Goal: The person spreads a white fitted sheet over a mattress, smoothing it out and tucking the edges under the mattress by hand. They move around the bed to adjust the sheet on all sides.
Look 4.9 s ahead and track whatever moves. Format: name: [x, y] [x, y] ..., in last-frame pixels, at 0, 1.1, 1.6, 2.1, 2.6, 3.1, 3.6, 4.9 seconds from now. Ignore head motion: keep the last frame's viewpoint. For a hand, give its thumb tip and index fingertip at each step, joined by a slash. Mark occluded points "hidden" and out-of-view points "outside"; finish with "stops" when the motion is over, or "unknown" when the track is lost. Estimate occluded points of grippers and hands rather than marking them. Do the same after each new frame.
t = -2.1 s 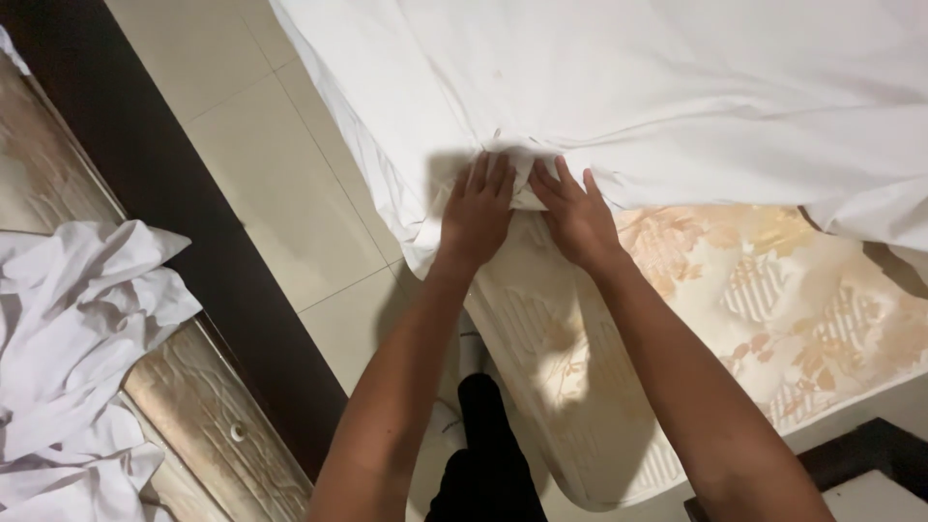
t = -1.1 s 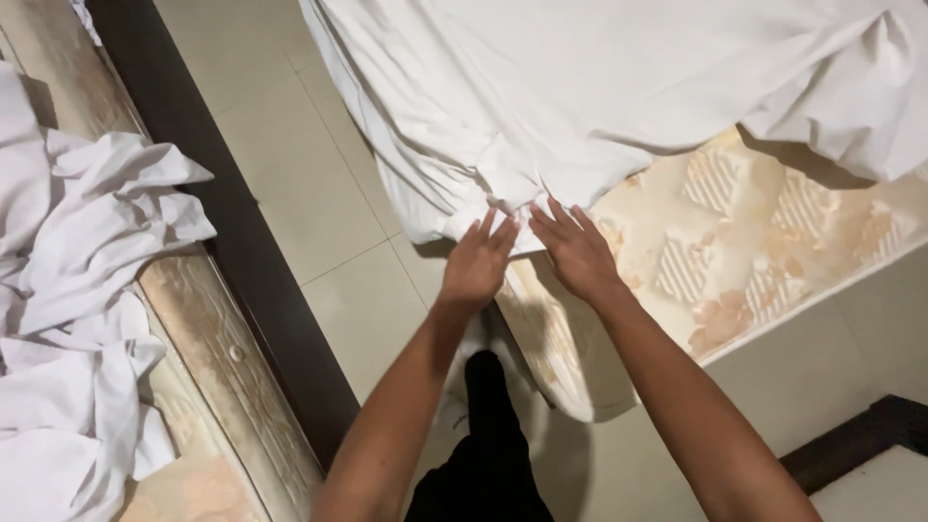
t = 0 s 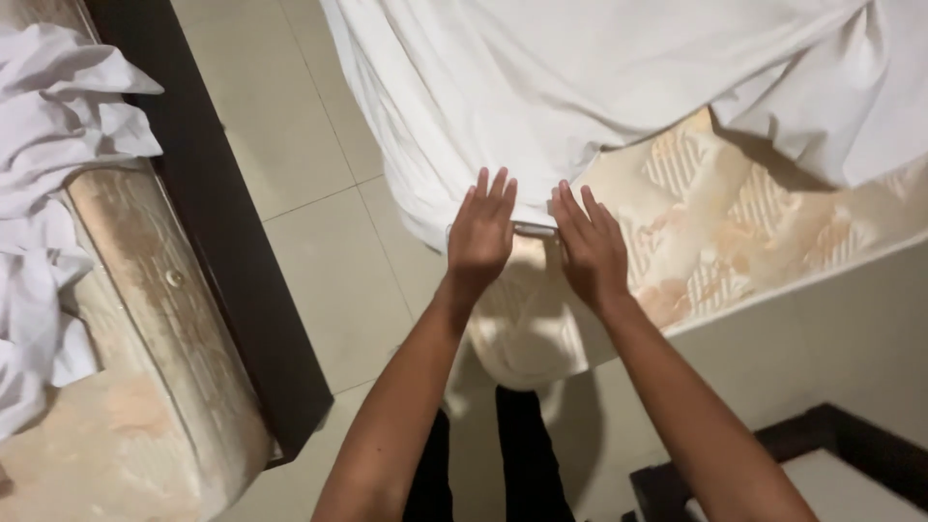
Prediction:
white bed sheet: [580, 80] [589, 63] [591, 85] [586, 136] [590, 164] [593, 121] [583, 102] [601, 154]
left hand: [506, 219]/[512, 180] [505, 191]/[521, 163] [527, 224]/[526, 188] [522, 310]/[533, 280] [526, 341]/[527, 315] [492, 209]/[490, 179] [527, 232]/[523, 196] [540, 349]/[547, 311]
right hand: [562, 229]/[557, 197] [546, 190]/[540, 157] [559, 220]/[552, 192] [562, 300]/[554, 277] [564, 304]/[547, 277] [551, 300]/[549, 261] [526, 239]/[523, 191] [579, 337]/[559, 311]

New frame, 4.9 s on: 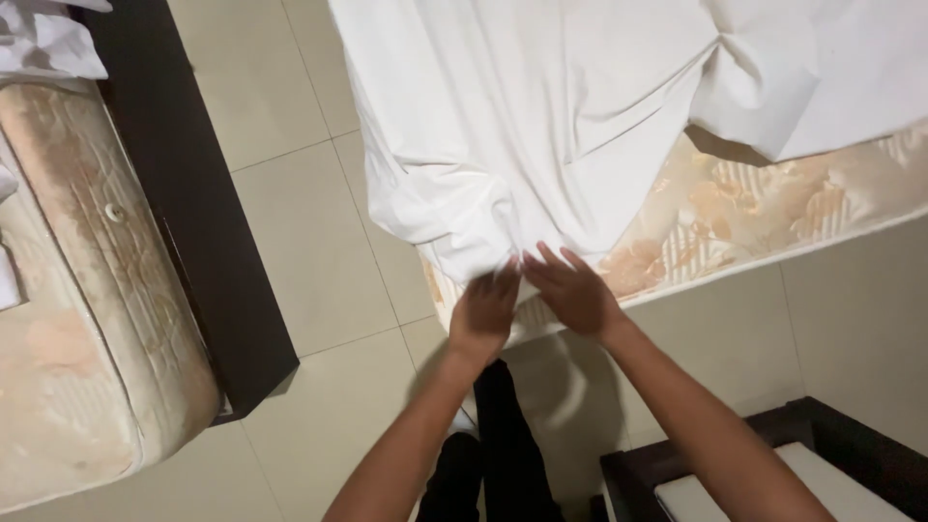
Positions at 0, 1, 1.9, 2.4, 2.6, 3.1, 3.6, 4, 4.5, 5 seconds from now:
white bed sheet: [580, 94] [570, 75] [574, 68] [573, 127] [570, 157] [544, 172] [558, 146] [547, 139] [547, 136] [522, 175]
left hand: [504, 309]/[514, 268] [468, 147]/[452, 118] [496, 250]/[508, 224] [516, 355]/[532, 331] [527, 393]/[550, 369] [531, 332]/[536, 297] [479, 234]/[465, 196] [520, 286]/[499, 224] [494, 279]/[502, 239] [510, 367]/[523, 329]
right hand: [545, 296]/[525, 267] [511, 236]/[534, 181] [535, 239]/[528, 218] [561, 334]/[548, 317] [575, 370]/[565, 352] [560, 385]/[580, 351] [526, 296]/[547, 238] [534, 289]/[540, 226] [552, 272]/[541, 243] [525, 374]/[539, 323]

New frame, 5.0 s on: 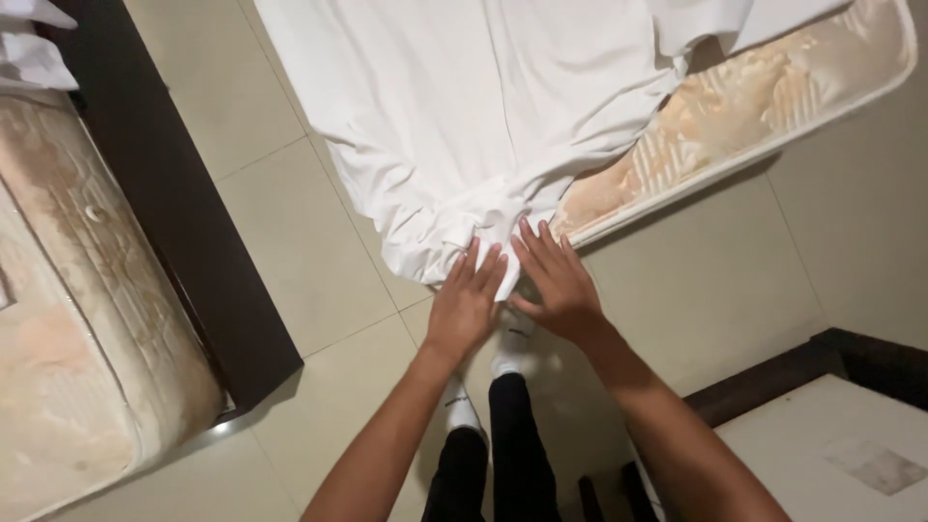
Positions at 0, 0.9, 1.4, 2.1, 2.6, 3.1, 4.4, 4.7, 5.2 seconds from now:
white bed sheet: [478, 101] [530, 175] [511, 169] [515, 143] [511, 133] [503, 140] [526, 179] [533, 164] [530, 134]
left hand: [498, 301]/[504, 257] [592, 370]/[633, 333] [599, 358]/[611, 312] [568, 237]/[559, 182] [571, 235]/[566, 185] [555, 235]/[549, 188] [441, 303]/[424, 284] [463, 289]/[456, 272] [453, 209]/[451, 196]
right hand: [512, 300]/[515, 239] [659, 373]/[642, 340] [660, 334]/[654, 307] [599, 233]/[612, 175] [580, 227]/[598, 175] [563, 221]/[584, 173] [482, 288]/[461, 274] [516, 232]/[509, 210] [519, 236]/[511, 206]

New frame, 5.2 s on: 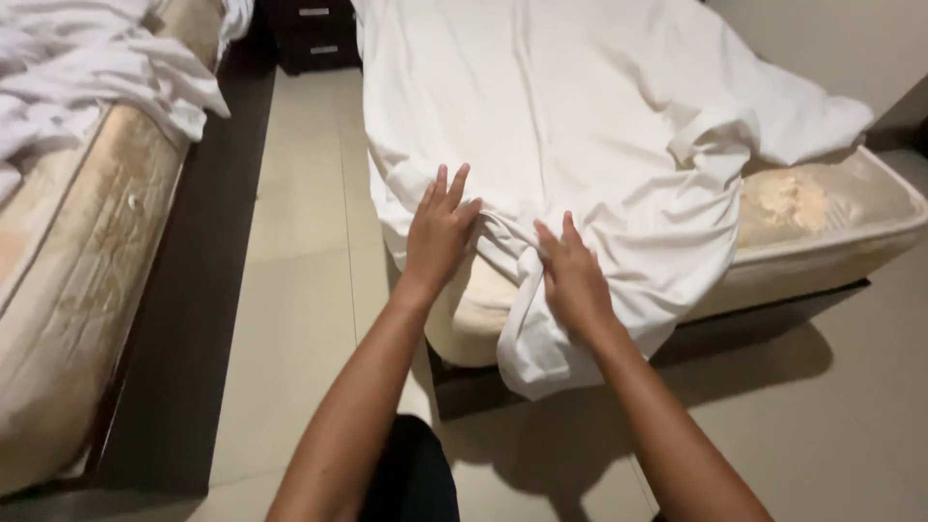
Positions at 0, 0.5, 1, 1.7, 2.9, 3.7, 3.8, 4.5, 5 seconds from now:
white bed sheet: [566, 152] [561, 148] [557, 153] [551, 170] [567, 153] [563, 151] [560, 152] [558, 183] [557, 199]
left hand: [476, 219]/[478, 202] [485, 228]/[485, 193] [487, 251]/[497, 226] [410, 351]/[431, 323] [480, 249]/[482, 231] [473, 272]/[482, 255] [465, 279]/[476, 263] [425, 393]/[434, 374] [414, 420]/[420, 397]
right hand: [544, 260]/[539, 220] [495, 266]/[511, 231] [504, 268]/[511, 225] [474, 336]/[463, 317] [489, 273]/[491, 240] [504, 277]/[495, 259] [503, 288]/[492, 270] [463, 399]/[451, 381] [446, 408]/[429, 392]

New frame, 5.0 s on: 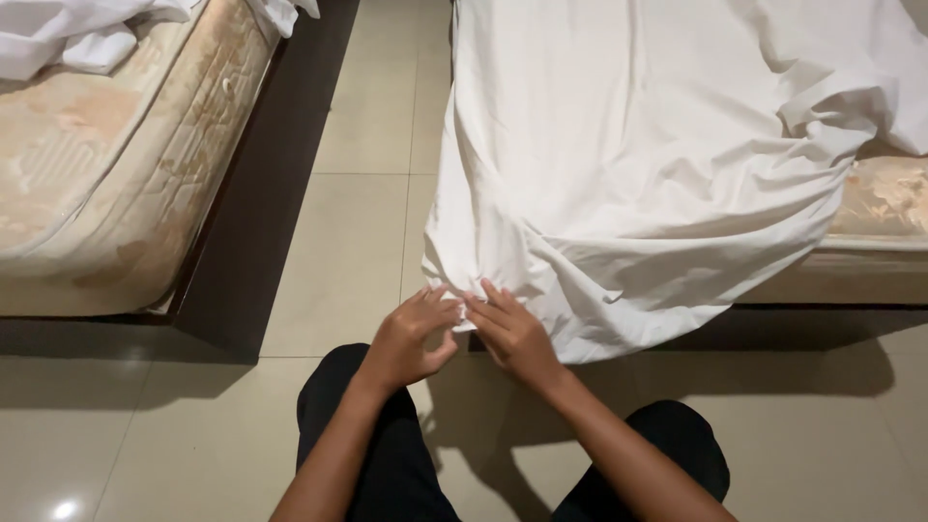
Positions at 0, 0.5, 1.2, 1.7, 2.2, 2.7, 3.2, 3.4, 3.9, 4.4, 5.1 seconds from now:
white bed sheet: [638, 145] [640, 131] [636, 144] [633, 150] [626, 151] [601, 163] [604, 178] [603, 182] [594, 167] [610, 162] [622, 145]
left hand: [448, 332]/[458, 313] [500, 295]/[495, 231] [491, 275]/[501, 235] [477, 329]/[463, 260] [422, 301]/[433, 269] [384, 326]/[397, 298] [392, 370]/[401, 354] [405, 372]/[401, 336] [513, 317]/[508, 264] [654, 300]/[677, 244] [678, 260]/[706, 231]
right hand: [479, 330]/[467, 311] [517, 277]/[534, 227] [499, 334]/[506, 283] [499, 321]/[490, 295] [484, 315]/[478, 277] [454, 317]/[433, 285] [445, 378]/[432, 339] [451, 385]/[438, 346] [566, 308]/[567, 263] [706, 303]/[716, 252] [726, 269]/[723, 238]

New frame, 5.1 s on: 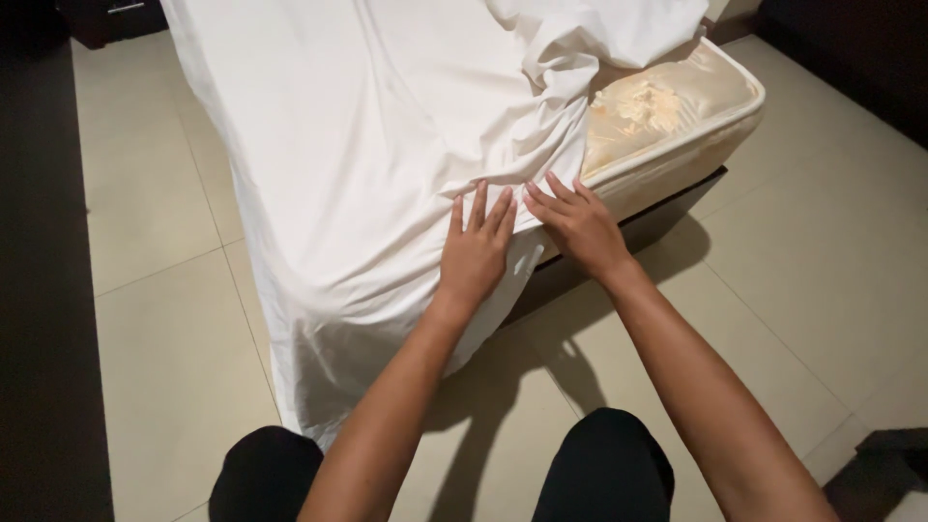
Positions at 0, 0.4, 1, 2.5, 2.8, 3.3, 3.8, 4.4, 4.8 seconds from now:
white bed sheet: [399, 145] [405, 150] [399, 153] [385, 80] [389, 90] [399, 99] [392, 104] [426, 115] [423, 97]
left hand: [501, 233]/[511, 198] [552, 277]/[564, 250] [566, 291]/[565, 245] [527, 224]/[512, 171] [527, 224]/[513, 172] [566, 222]/[560, 169] [601, 193]/[598, 155] [629, 229]/[639, 203] [592, 167]/[593, 124]
right hand: [543, 223]/[527, 198] [606, 268]/[590, 253] [591, 319]/[585, 289] [534, 233]/[529, 182] [537, 234]/[532, 183] [650, 195]/[624, 161] [633, 187]/[617, 155] [671, 229]/[661, 203] [644, 208]/[664, 162]

